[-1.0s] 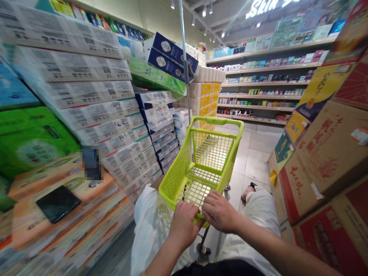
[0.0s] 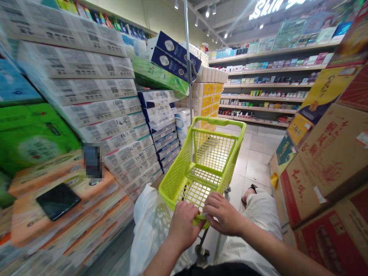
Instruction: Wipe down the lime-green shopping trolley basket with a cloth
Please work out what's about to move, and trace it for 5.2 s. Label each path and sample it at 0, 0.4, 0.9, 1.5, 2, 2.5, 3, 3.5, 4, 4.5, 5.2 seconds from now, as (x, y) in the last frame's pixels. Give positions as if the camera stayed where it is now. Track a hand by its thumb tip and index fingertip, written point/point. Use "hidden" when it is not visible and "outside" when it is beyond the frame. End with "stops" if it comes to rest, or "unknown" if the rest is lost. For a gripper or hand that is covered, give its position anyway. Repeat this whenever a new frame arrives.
small white cloth: (204, 215) (204, 215) (204, 214) (205, 212) (205, 208) hidden hidden hidden hidden hidden (203, 190)
left hand: (203, 221)/(199, 219) (202, 220)/(199, 220) (202, 220)/(199, 220) (200, 221)/(197, 221) (199, 222)/(197, 221) (199, 222)/(196, 221) (196, 218)/(192, 217) (191, 205)/(188, 205) (199, 202)/(200, 195) (197, 204)/(198, 197) (197, 207)/(197, 197)
right hand: (208, 213)/(205, 215) (209, 211)/(205, 213) (210, 210)/(204, 211) (207, 212)/(205, 214) (209, 206)/(207, 209) (209, 202)/(208, 206) (209, 191)/(209, 195) (204, 187)/(203, 190) (211, 177)/(208, 179) (211, 178)/(208, 181) (205, 188)/(202, 189)

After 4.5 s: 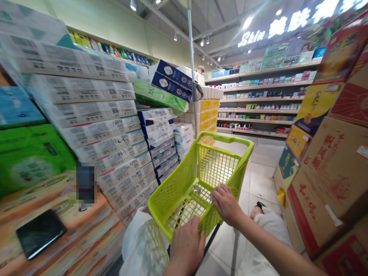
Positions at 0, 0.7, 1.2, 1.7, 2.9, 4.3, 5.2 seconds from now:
left hand: (199, 232)/(199, 223) (198, 235)/(199, 223) (196, 237)/(197, 224) (195, 238)/(196, 225) (182, 216)/(183, 221) (189, 202)/(191, 206) (186, 203)/(188, 206)
right hand: (212, 199)/(209, 202) (207, 211)/(203, 213) (208, 208)/(206, 211) (206, 212)/(203, 214) (216, 183)/(216, 186) (201, 190)/(203, 194) (213, 181)/(215, 186)

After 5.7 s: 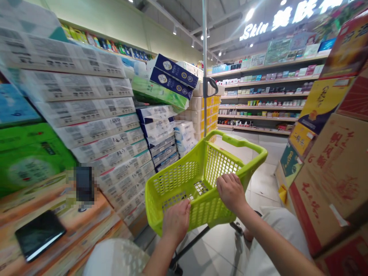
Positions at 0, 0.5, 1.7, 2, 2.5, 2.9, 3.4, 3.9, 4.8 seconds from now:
lime-green shopping trolley: (203, 188) (202, 189) (201, 191) (198, 190) (192, 189) (190, 191) (189, 193) stops
small white cloth: hidden hidden hidden hidden hidden hidden (245, 178) (258, 177) hidden
left hand: (188, 205)/(190, 207) (187, 209)/(189, 210) (187, 209)/(188, 212) (182, 209)/(184, 211) (195, 206)/(195, 191) (200, 211)/(202, 194) (200, 215)/(203, 198) (199, 217)/(202, 200) (199, 218)/(203, 201)
right hand: (216, 183)/(216, 187) (214, 187)/(214, 191) (211, 189)/(211, 193) (221, 182)/(222, 185) (213, 187)/(212, 191) (236, 178)/(233, 177) (246, 183)/(240, 177) (256, 184)/(251, 174) (225, 190)/(222, 191)

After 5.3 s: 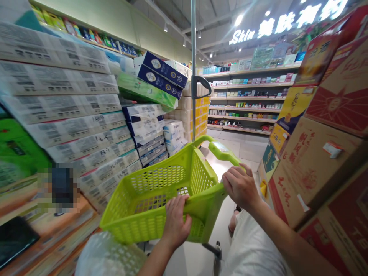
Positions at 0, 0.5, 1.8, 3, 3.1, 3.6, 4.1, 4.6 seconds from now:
lime-green shopping trolley: (175, 192) (179, 196) (186, 177) (180, 173) (180, 172) (181, 168) (178, 170) (171, 174)
small white cloth: hidden (243, 184) (205, 187) (205, 167) (200, 174) (180, 183) (193, 175) (177, 187)
left hand: (185, 215)/(190, 199) (182, 216)/(184, 206) (202, 207)/(195, 209) (201, 198)/(192, 193) (199, 198)/(191, 194) (191, 200)/(184, 196) (185, 208)/(176, 208) (158, 200)/(153, 212)
right hand: (225, 176)/(225, 182) (247, 179)/(242, 187) (211, 185)/(204, 187) (203, 164)/(201, 168) (195, 172)/(192, 175) (184, 178)/(182, 183) (195, 169)/(193, 177) (181, 182)/(177, 184)

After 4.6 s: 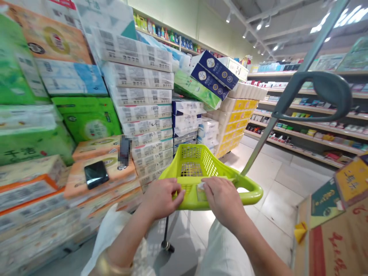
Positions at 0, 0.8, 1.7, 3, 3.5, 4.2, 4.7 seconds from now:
lime-green shopping trolley: (198, 173) (202, 183) (205, 183) stops
small white cloth: (202, 187) (226, 191) (218, 185) (210, 189) (246, 185) (241, 193) (227, 192)
left hand: (184, 191)/(177, 199) (190, 190)/(184, 196) (192, 190)/(185, 197) (198, 192)/(192, 199) (200, 195)/(193, 203) (199, 187)/(202, 176) (206, 181)/(209, 175)
right hand: (207, 185)/(202, 184) (224, 193)/(220, 184) (216, 184)/(211, 178) (214, 185)/(207, 183) (248, 183)/(241, 183) (237, 189)/(235, 185) (227, 189)/(224, 190)

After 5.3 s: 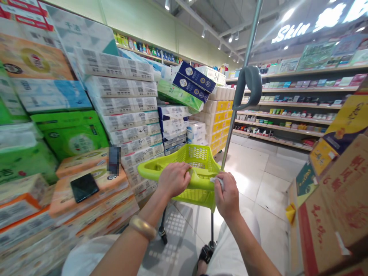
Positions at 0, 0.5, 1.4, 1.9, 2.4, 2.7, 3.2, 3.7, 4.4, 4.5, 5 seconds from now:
lime-green shopping trolley: (191, 173) (192, 172) (190, 171) (189, 175) (188, 177) (187, 174) (184, 176) (183, 177) (181, 177) (181, 178) (178, 178)
small white cloth: (219, 182) (220, 176) (217, 179) (210, 191) (220, 179) (216, 170) (206, 169) (200, 162) (204, 139) (205, 139) (204, 136)
left hand: (188, 173)/(192, 169) (187, 167)/(192, 165) (186, 166)/(188, 165) (178, 164)/(179, 170) (187, 170)/(186, 169) (211, 187)/(202, 161) (196, 189)/(196, 166) (189, 185)/(193, 168) (200, 186)/(203, 163) (200, 185)/(202, 163) (196, 188)/(199, 165)
right hand: (218, 179)/(215, 179) (220, 174)/(216, 174) (217, 176)/(214, 175) (212, 190)/(206, 189) (223, 173)/(220, 175) (216, 156)/(211, 162) (209, 165)/(204, 161) (208, 148)/(202, 145) (204, 127)/(198, 129) (205, 126)/(198, 129) (204, 122)/(197, 125)

